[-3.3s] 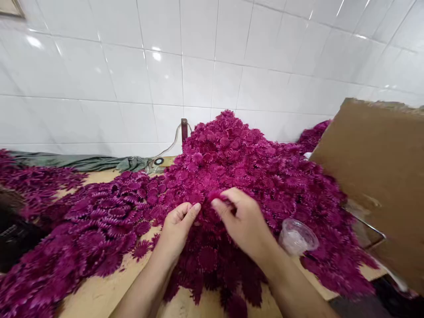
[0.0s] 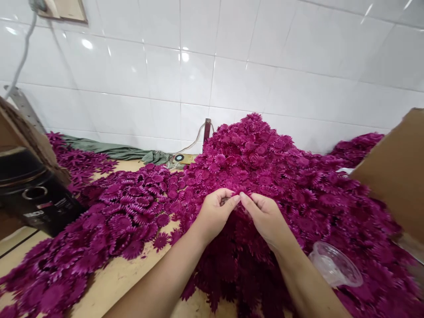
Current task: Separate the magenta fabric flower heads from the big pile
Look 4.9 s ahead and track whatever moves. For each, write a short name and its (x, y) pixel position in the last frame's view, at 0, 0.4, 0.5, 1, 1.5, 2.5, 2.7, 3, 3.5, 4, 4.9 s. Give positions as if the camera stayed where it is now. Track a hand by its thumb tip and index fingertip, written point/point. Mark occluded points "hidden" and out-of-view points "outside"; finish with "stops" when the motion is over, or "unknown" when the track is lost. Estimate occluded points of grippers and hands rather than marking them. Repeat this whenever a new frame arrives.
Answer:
stack of magenta fabric flower heads: (237, 196) (234, 197) (236, 201) (237, 201) (232, 193) (166, 181) hidden hidden hidden hidden hidden
stack of magenta fabric flower heads: hidden hidden hidden hidden hidden hidden hidden (236, 220) (245, 214) (250, 214) (354, 246)
left hand: (244, 197)/(238, 204) (240, 194)/(227, 204) (241, 194)/(228, 207) (244, 196)/(234, 209) (239, 203)/(235, 187) (168, 178)/(169, 178) (195, 185)/(195, 185) (229, 219)/(235, 222) (236, 215)/(238, 214) (239, 217)/(236, 211) (249, 218)/(247, 215)
right hand: (239, 195)/(248, 212) (238, 200)/(240, 194) (234, 203)/(235, 204) (243, 201)/(241, 204) (267, 191)/(268, 183) (271, 214)/(268, 212) (256, 212)/(243, 219) (237, 210)/(227, 222) (243, 217)/(240, 223) (249, 211)/(250, 223) (338, 246)/(334, 247)

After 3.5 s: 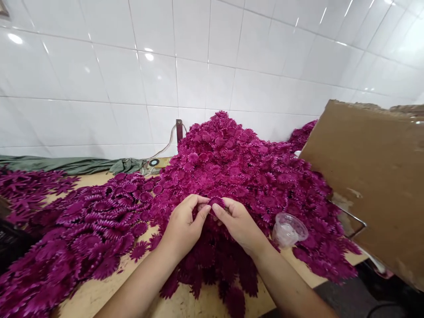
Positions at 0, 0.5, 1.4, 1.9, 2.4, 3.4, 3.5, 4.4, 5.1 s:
stack of magenta fabric flower heads: (215, 203) (220, 202) (301, 210) (286, 220) (246, 189) (215, 189) (212, 189) (219, 188) (221, 188)
left hand: (207, 206)/(210, 204) (210, 207)/(208, 202) (219, 206)/(219, 204) (219, 206)/(221, 206) (231, 208)/(234, 202) (204, 182)/(208, 183) (196, 172)/(202, 177) (214, 185)/(218, 187) (213, 182)/(213, 183)
right hand: (212, 206)/(211, 212) (219, 200)/(220, 210) (291, 213)/(289, 215) (289, 231)/(284, 235) (244, 188)/(248, 197) (209, 191)/(209, 194) (209, 192)/(211, 196) (218, 182)/(222, 197) (218, 186)/(224, 198)

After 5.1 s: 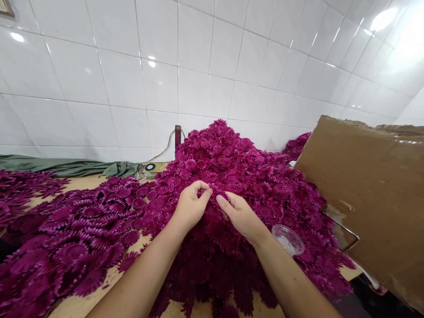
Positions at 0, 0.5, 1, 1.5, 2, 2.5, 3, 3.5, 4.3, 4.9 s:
stack of magenta fabric flower heads: (219, 197) (227, 228) (238, 197) (223, 190) (213, 187) (234, 180) (221, 185) (220, 185) (234, 188) (222, 192)
magenta fabric flower head: hidden (189, 167) (205, 182) (207, 185) hidden hidden hidden hidden hidden hidden
left hand: (211, 191)/(211, 192) (190, 169)/(190, 169) (213, 187)/(211, 180) (213, 185)/(207, 192) (222, 182)/(205, 196) (204, 176)/(205, 170) (227, 192)/(226, 186) (211, 174)/(211, 180) (208, 168)/(199, 183) (228, 193)/(228, 186)
right hand: (216, 196)/(221, 207) (224, 220)/(228, 231) (233, 195)/(235, 204) (221, 190)/(219, 188) (211, 185)/(208, 186) (231, 181)/(231, 180) (221, 184)/(219, 180) (217, 191)/(216, 183) (230, 178)/(235, 196) (218, 187)/(220, 196)

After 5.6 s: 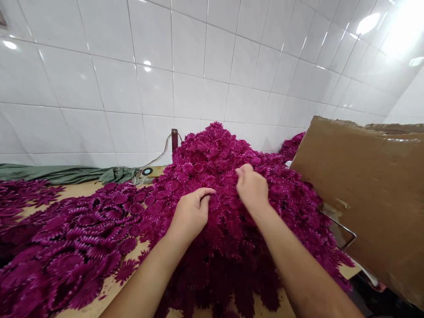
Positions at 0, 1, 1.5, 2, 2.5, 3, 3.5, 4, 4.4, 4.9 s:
stack of magenta fabric flower heads: (209, 198) (196, 188) (205, 193) (198, 196) (209, 200) (199, 205) (198, 195) (200, 193) (195, 194) (203, 192)
left hand: (207, 198)/(215, 194) (204, 178)/(193, 192) (220, 200)/(214, 201) (206, 187)/(196, 203) (221, 205)/(210, 209) (210, 197)/(200, 210) (209, 192)/(207, 197) (205, 191)/(205, 193) (199, 194)/(201, 199) (207, 190)/(202, 206)
right hand: (241, 172)/(239, 176) (201, 192)/(203, 187) (211, 188)/(212, 193) (222, 178)/(225, 166) (212, 184)/(214, 190) (235, 161)/(238, 172) (220, 182)/(228, 184) (209, 178)/(212, 187) (215, 186)/(214, 181) (206, 186)/(209, 193)

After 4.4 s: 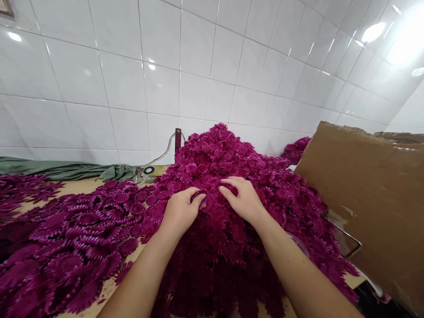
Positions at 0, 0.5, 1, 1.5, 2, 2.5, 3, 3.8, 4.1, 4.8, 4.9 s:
stack of magenta fabric flower heads: (200, 196) (209, 195) (214, 197) (211, 194) (215, 197) (207, 191) (205, 194) (213, 197) (213, 200) (212, 205) (212, 206)
left hand: (204, 195)/(206, 201) (214, 193)/(208, 208) (215, 198)/(215, 208) (215, 191)/(206, 203) (218, 198)/(215, 207) (213, 192)/(208, 196) (208, 186)/(200, 202) (217, 195)/(210, 209) (219, 200)/(212, 212) (216, 193)/(208, 213) (219, 194)/(213, 213)
right hand: (221, 189)/(219, 183) (212, 188)/(215, 195) (239, 174)/(240, 169) (214, 194)/(212, 187) (224, 182)/(223, 184) (237, 176)/(236, 177) (207, 192)/(207, 189) (217, 189)/(219, 193) (232, 176)/(231, 179) (210, 208)/(210, 202) (217, 203)/(215, 203)

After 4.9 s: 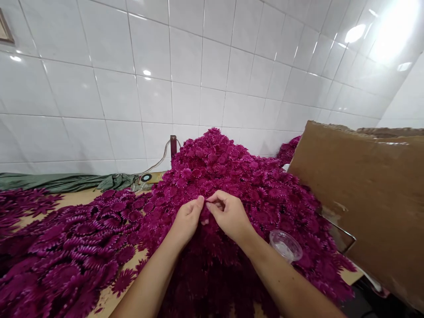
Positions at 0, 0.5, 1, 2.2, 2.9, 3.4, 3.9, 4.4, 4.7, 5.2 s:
stack of magenta fabric flower heads: (204, 209) (192, 212) (205, 221) (204, 221) (195, 228) (194, 233) (184, 240) (192, 237) (184, 232) (183, 239)
left hand: (210, 198)/(206, 216) (204, 211)/(191, 224) (208, 211)/(201, 230) (211, 220)/(199, 235) (207, 225)/(195, 238) (205, 229)/(199, 240) (196, 236)/(189, 246) (197, 235)/(189, 251) (191, 230)/(185, 242) (194, 237)/(187, 248)
right hand: (209, 206)/(207, 206) (240, 183)/(238, 174) (208, 219)/(211, 221) (209, 220)/(210, 222) (213, 213)/(210, 214) (211, 219)/(209, 224) (213, 217)/(208, 213) (200, 234)/(201, 239) (223, 195)/(224, 200) (203, 224)/(199, 226)

